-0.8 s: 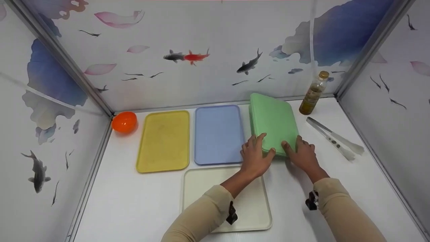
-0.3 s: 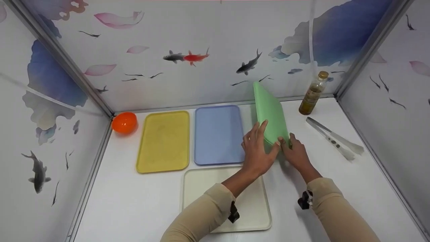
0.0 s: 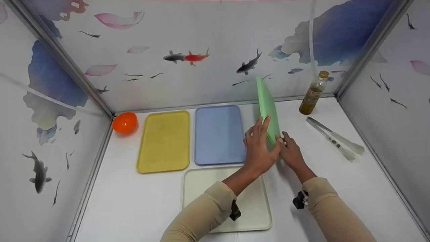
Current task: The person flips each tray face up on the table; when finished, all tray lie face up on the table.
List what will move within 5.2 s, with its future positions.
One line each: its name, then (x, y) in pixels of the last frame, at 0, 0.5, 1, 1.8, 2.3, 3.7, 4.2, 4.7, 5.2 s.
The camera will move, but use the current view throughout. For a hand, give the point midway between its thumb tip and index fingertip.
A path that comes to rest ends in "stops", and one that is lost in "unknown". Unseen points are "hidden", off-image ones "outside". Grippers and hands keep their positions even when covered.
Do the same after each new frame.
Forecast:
green plastic tray: (268, 113) (269, 106) (272, 105) (274, 107) (275, 108) (274, 111) (273, 121) (274, 129) (272, 131)
left hand: (277, 128) (285, 127) (288, 125) (278, 128) (276, 134) (268, 130) (264, 128) (262, 135) (262, 139)

